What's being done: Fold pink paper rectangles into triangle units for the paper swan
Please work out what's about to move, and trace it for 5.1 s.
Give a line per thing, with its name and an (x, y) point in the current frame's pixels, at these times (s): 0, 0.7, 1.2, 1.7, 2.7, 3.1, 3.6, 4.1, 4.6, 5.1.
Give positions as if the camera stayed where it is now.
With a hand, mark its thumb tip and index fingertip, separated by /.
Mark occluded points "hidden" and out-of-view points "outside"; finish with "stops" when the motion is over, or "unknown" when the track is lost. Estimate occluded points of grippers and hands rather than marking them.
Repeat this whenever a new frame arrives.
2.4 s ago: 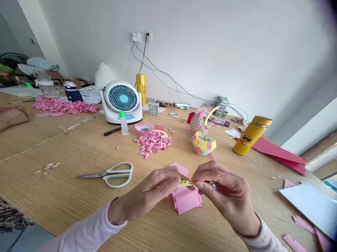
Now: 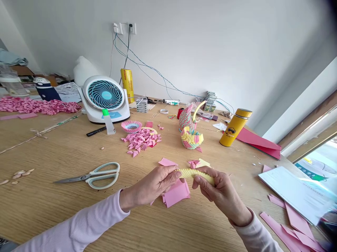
yellow origami swan neck with pink beak: (185, 173) (178, 171) (177, 174) (173, 169) (176, 176) (174, 173) (170, 165) (166, 181) (157, 157) (176, 169)
left hand: (183, 173)/(177, 186) (174, 165)/(173, 180) (174, 165)/(172, 183) (166, 159)/(168, 177) (175, 165)/(175, 191) (171, 160)/(172, 176) (165, 157)/(164, 175) (180, 172)/(177, 184) (165, 148)/(174, 161) (177, 170)/(182, 174)
right hand: (195, 176)/(194, 186) (195, 174)/(191, 186) (194, 176)/(191, 189) (195, 174)/(191, 187) (191, 177)/(191, 182) (192, 175)/(192, 184) (195, 174)/(194, 177) (206, 170)/(199, 170) (213, 171)/(208, 166) (212, 170)/(208, 167)

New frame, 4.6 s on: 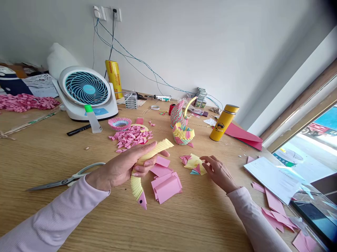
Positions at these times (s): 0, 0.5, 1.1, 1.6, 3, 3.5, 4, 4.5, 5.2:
yellow origami swan neck with pink beak: (147, 155) (167, 166) (164, 171) (167, 167) (174, 173) (176, 172) (174, 171) (168, 174) (165, 164)
yellow folded triangle unit: hidden (199, 164) (191, 171) (188, 166) (183, 172) hidden hidden hidden hidden
left hand: (156, 145)/(165, 158) (168, 167)/(173, 171) (167, 175)/(176, 166) (165, 167)/(175, 166) (172, 173)/(181, 172) (174, 172)/(182, 176) (173, 170)/(180, 175) (173, 165)/(180, 169) (165, 155)/(162, 167)
right hand: (204, 165)/(199, 161) (203, 164)/(199, 162) (196, 171)/(189, 168) (195, 167)/(192, 168) (191, 177)/(182, 166) (189, 180)/(180, 159) (183, 182)/(175, 158) (185, 175)/(179, 163) (189, 165)/(188, 177)

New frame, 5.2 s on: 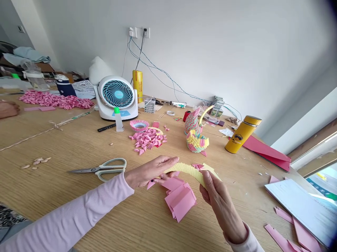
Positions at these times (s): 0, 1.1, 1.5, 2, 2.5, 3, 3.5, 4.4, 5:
yellow origami swan neck with pink beak: (180, 167) (184, 178) (182, 178) (171, 178) (165, 171) (168, 171) (174, 172) (177, 178) (177, 180)
yellow folded triangle unit: hidden hidden hidden hidden (215, 179) (216, 181) (204, 180) (206, 185) (202, 184)
left hand: (181, 158)/(177, 170) (188, 170)/(175, 180) (185, 169)/(174, 182) (184, 169)/(180, 178) (177, 163)/(176, 169) (177, 165)/(174, 172) (183, 168)/(184, 179) (186, 186)/(194, 180) (190, 186)/(197, 182)
right hand: (204, 172)/(201, 185) (193, 184)/(193, 195) (191, 185)/(191, 194) (206, 177)/(201, 179) (214, 179)/(213, 180) (214, 173)/(217, 178) (209, 180)/(201, 176) (207, 192)/(201, 181) (203, 187)/(196, 179)

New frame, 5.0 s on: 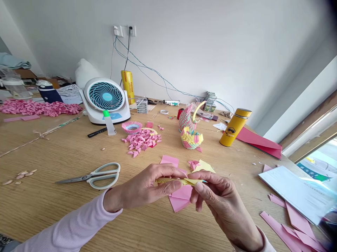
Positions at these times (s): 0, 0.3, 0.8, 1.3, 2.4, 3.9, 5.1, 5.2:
yellow origami swan neck with pink beak: (168, 181) (168, 180) (170, 181) (174, 179) (185, 177) (204, 145) stops
left hand: (182, 185)/(190, 180) (182, 180)/(189, 178) (182, 181)/(191, 180) (183, 179)/(193, 176) (186, 174)/(180, 190) (160, 167)/(164, 166) (172, 168)/(172, 170) (173, 170)/(172, 172)
right hand: (194, 185)/(188, 177) (201, 181)/(195, 178) (199, 183)/(193, 180) (200, 179)/(188, 173) (195, 183)/(189, 171) (212, 173)/(210, 173) (183, 170)/(183, 173) (181, 172)/(182, 173)

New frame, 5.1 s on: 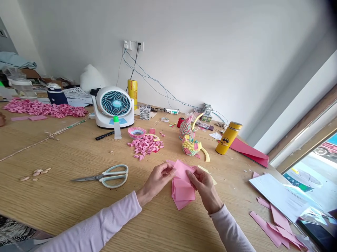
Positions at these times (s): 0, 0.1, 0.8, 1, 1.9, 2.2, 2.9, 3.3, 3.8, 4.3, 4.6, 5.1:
pink paper rectangle: (183, 171) (182, 173) (182, 177) (181, 177) (182, 175) (182, 175) (181, 175) (181, 175) (180, 174) (179, 177) (181, 174) (178, 171)
left hand: (179, 169)/(177, 171) (180, 171)/(178, 173) (177, 174)/(179, 174) (175, 172)/(178, 175) (181, 177)/(183, 180) (180, 177)/(183, 178) (180, 177)/(181, 177) (179, 176)/(181, 177) (180, 178)/(180, 175) (179, 178)/(180, 184) (180, 178)/(180, 187) (179, 174)/(178, 182)
right hand: (188, 171)/(186, 175) (186, 173)/(186, 175) (190, 175)/(189, 179) (189, 175)/(189, 179) (188, 176)/(186, 176) (186, 177)/(185, 177) (184, 176)/(186, 169) (184, 177)/(186, 169) (182, 177)/(184, 169) (181, 178)/(184, 169) (182, 176)/(182, 175) (195, 164)/(191, 167)

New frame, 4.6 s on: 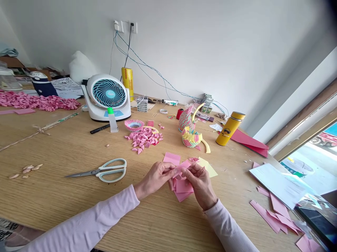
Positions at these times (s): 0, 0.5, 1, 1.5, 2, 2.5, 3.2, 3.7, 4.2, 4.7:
left hand: (181, 171)/(180, 179) (180, 167)/(178, 175) (179, 164)/(178, 167) (180, 166)/(179, 166) (178, 167)/(180, 167) (177, 167)/(180, 168) (179, 168)/(179, 167) (179, 170)/(177, 171) (180, 168)/(176, 170) (180, 166)/(180, 170)
right hand: (182, 169)/(182, 167) (197, 156)/(192, 159) (181, 165)/(181, 170) (182, 167)/(181, 167) (182, 168)/(180, 170) (182, 170)/(180, 169) (180, 169)/(179, 170) (184, 169)/(182, 172) (184, 167)/(181, 171) (184, 167)/(178, 164)

